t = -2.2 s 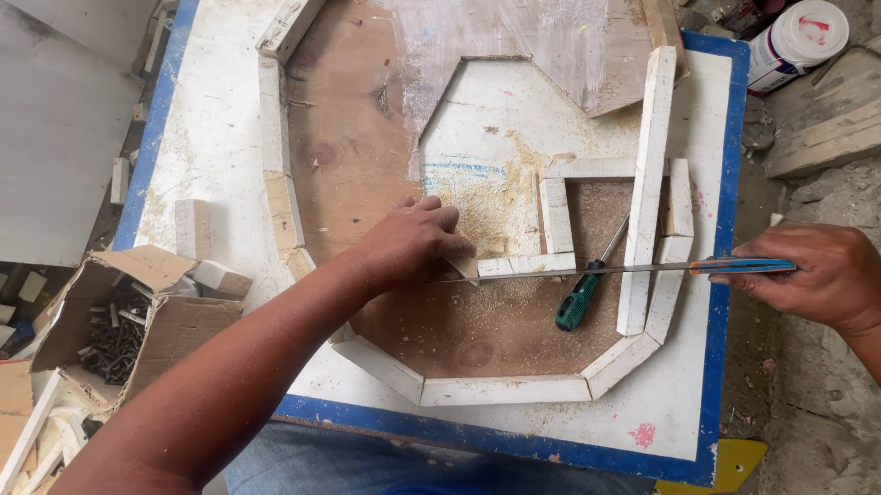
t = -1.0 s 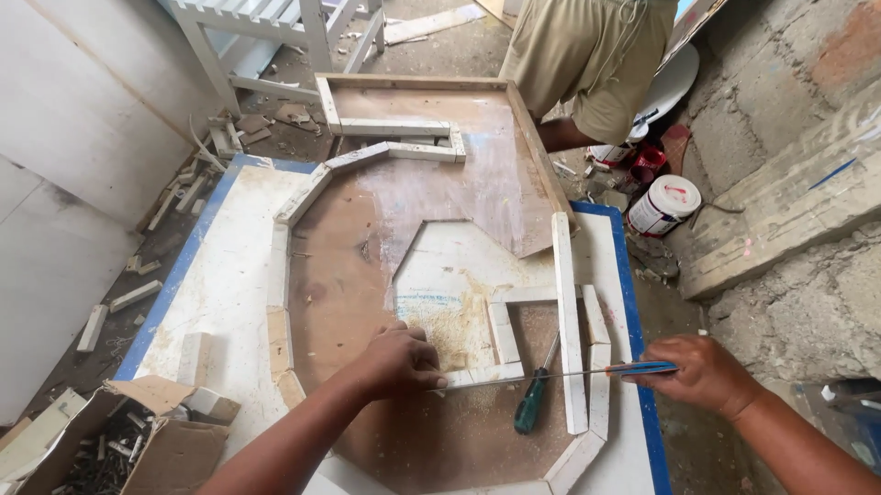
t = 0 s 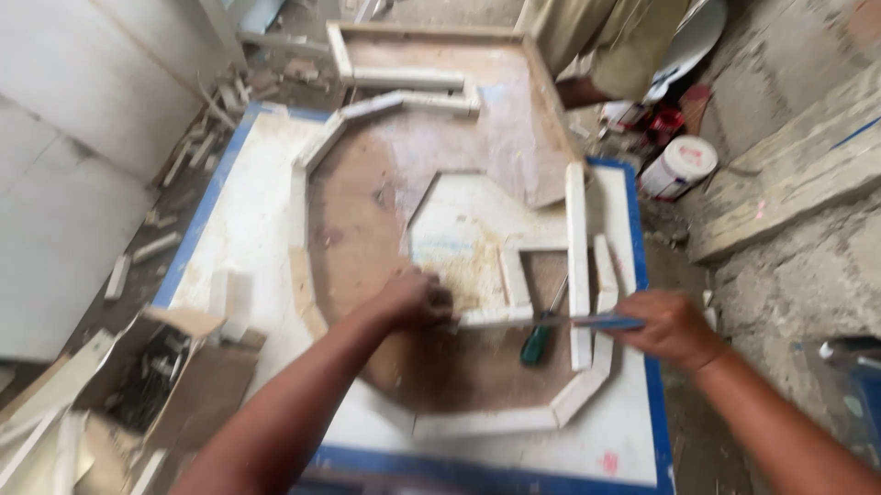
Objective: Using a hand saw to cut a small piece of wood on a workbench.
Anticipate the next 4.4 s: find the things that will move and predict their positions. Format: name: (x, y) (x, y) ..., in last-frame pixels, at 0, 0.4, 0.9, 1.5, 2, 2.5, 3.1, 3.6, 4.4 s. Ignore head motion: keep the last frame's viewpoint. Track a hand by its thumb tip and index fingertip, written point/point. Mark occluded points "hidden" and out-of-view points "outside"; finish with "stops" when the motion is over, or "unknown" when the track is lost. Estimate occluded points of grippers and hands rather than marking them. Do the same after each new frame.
hand saw with blue handle: (544, 320) (662, 399) (495, 360) (475, 339) (476, 332) (490, 354) (480, 311) (478, 313) (474, 316)
small angled wood piece: (441, 309) (436, 300) (452, 318) (450, 322) (453, 319) (458, 319) (458, 317) stops
left hand: (452, 316)/(444, 309) (461, 310)/(451, 304) (452, 309)/(442, 320) (460, 312)/(445, 333) (460, 307)/(452, 330) (464, 310)/(456, 334) (463, 308)/(454, 332) (463, 310)/(454, 335) (464, 306)/(451, 323)
right hand: (603, 331)/(614, 318) (718, 474)/outside (519, 490)/(542, 438) (497, 448)/(517, 400) (500, 441)/(515, 392) (521, 467)/(531, 417) (513, 413)/(526, 376) unknown

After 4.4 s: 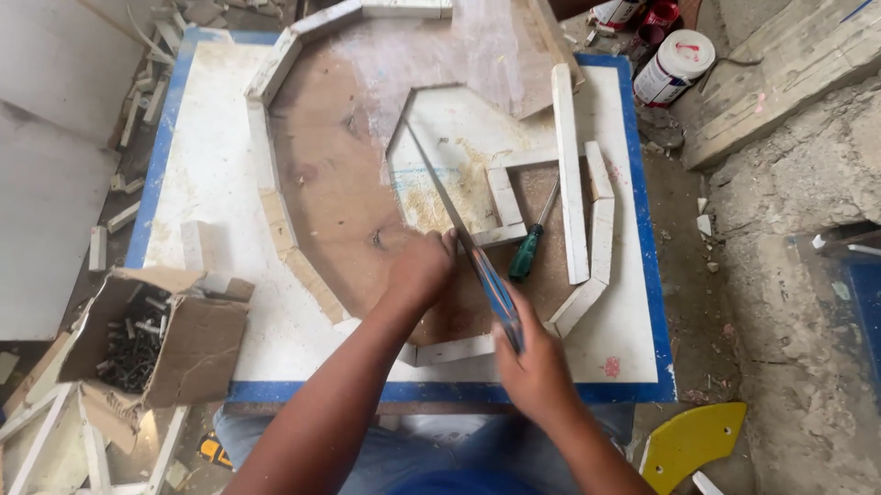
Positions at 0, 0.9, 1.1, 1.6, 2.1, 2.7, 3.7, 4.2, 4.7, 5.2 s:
hand saw with blue handle: (465, 241) (508, 348) (464, 245) (479, 256) (470, 244) (470, 234) (487, 303) (490, 294) (603, 315) (638, 242)
small angled wood piece: (446, 239) (448, 247) hidden hidden hidden hidden hidden hidden (423, 239) (431, 251)
left hand: (454, 232)/(443, 253) (453, 229)/(448, 261) (455, 234)/(440, 253) (458, 236)/(443, 262) (460, 233)/(455, 270) (458, 236)/(446, 261) (455, 231)/(448, 267) (458, 232)/(449, 264) (452, 231)/(430, 241) (426, 266)/(438, 240)
right hand: (502, 338)/(508, 293) (548, 453)/(563, 406) (495, 339)/(500, 292) (500, 364)/(508, 316) (505, 346)/(505, 300) (510, 348)/(513, 314) (524, 413)/(526, 366) (524, 408)/(526, 356) (611, 435)/(616, 411) (606, 319)/(631, 292)

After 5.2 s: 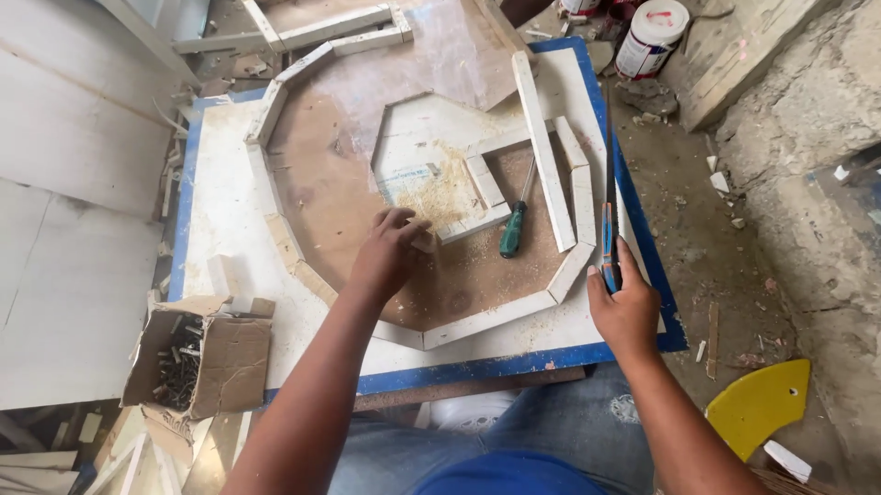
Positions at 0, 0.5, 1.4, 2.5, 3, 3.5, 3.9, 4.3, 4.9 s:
hand saw with blue handle: (608, 193) (602, 191) (614, 187) (640, 216) (609, 204) (635, 217) (604, 219) stops
small angled wood piece: (421, 239) (422, 233) (440, 230) (444, 231) (443, 229) (416, 242) (414, 241) (416, 243) (408, 241)
left hand: (419, 253)/(425, 228) (428, 254)/(419, 220) (453, 240)/(448, 228) (450, 248)/(446, 234) (450, 247)/(443, 234) (413, 251)/(414, 254) (417, 252)/(416, 253) (416, 252)/(416, 255) (411, 255)/(413, 202)
right hand: (593, 271)/(613, 241) (587, 270)/(610, 237) (589, 265)/(617, 233) (616, 286)/(648, 252) (587, 288)/(609, 248) (619, 321)/(646, 278) (600, 302)/(607, 275) (508, 282)/(515, 255) (487, 282)/(488, 263)

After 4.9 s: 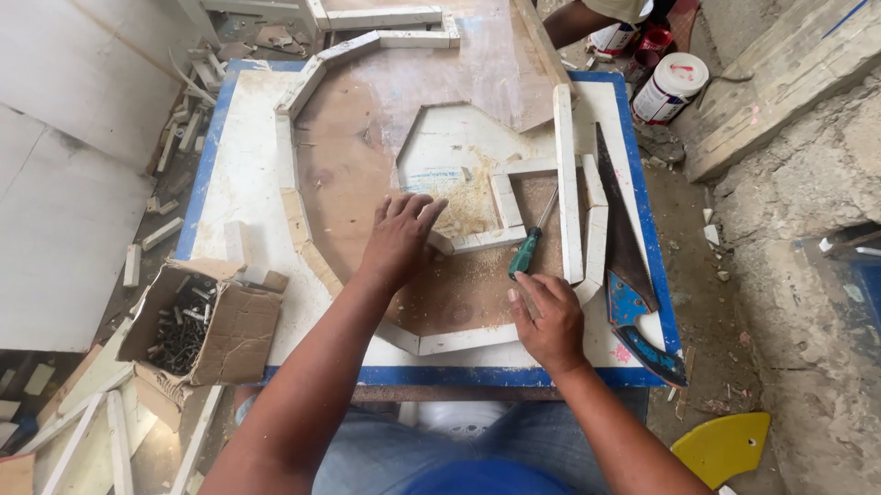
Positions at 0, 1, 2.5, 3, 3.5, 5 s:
small angled wood piece: (436, 241) (424, 239) (428, 236) (439, 241) (427, 232) (425, 205)
left hand: (433, 255)/(445, 204) (400, 299)/(389, 281) (415, 263)/(419, 235) (443, 256)/(441, 246) (438, 257)/(420, 189) (449, 254)/(400, 217)

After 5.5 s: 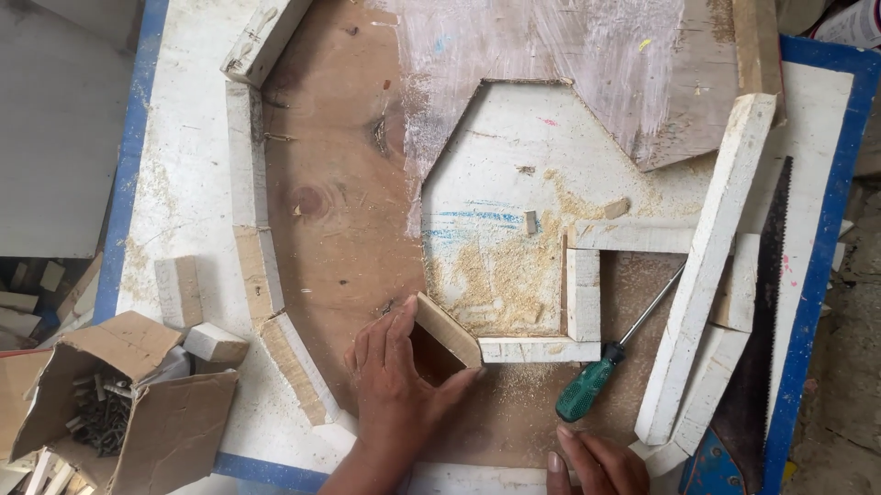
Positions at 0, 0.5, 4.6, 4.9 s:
hand saw with blue handle: (750, 368) (750, 368) (545, 191) (490, 228)
left hand: (478, 364)/(411, 303) (479, 360)/(405, 303) (432, 356)/(462, 324) (443, 355)/(462, 327)
right hand: (558, 450)/(563, 430) (558, 450)/(562, 429) (694, 159)/(696, 168) (603, 189)/(571, 164)

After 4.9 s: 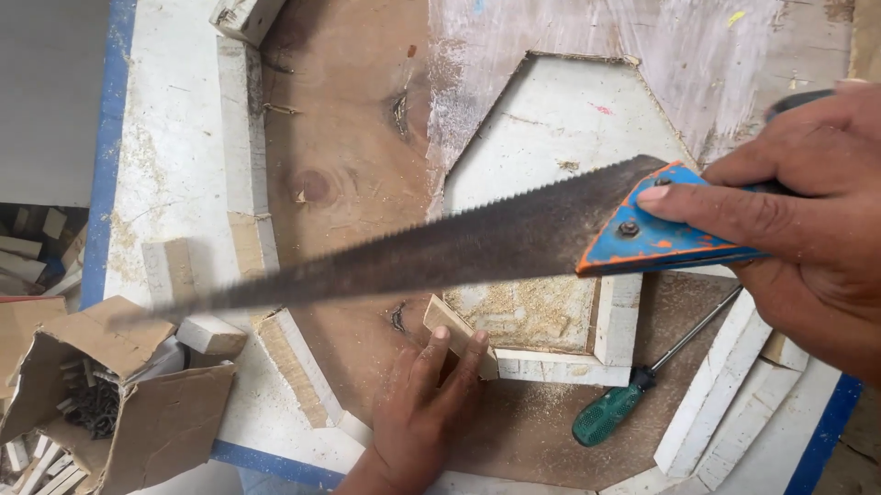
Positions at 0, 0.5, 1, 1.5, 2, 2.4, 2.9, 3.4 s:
hand saw with blue handle: (523, 237) (514, 294) (523, 291) (528, 292) (532, 292) (531, 293) (533, 296) (519, 326)
small angled wood piece: (460, 334) (437, 315) (437, 315) (433, 315) (435, 316) (437, 316) (436, 316) (444, 314)
right hand: (682, 220)/(645, 186) (666, 222)/(595, 228) (660, 222)/(599, 219) (677, 226)/(602, 224) (692, 227)/(609, 227) (687, 226)/(604, 227) (689, 235)/(613, 234) (684, 314)/(624, 284)

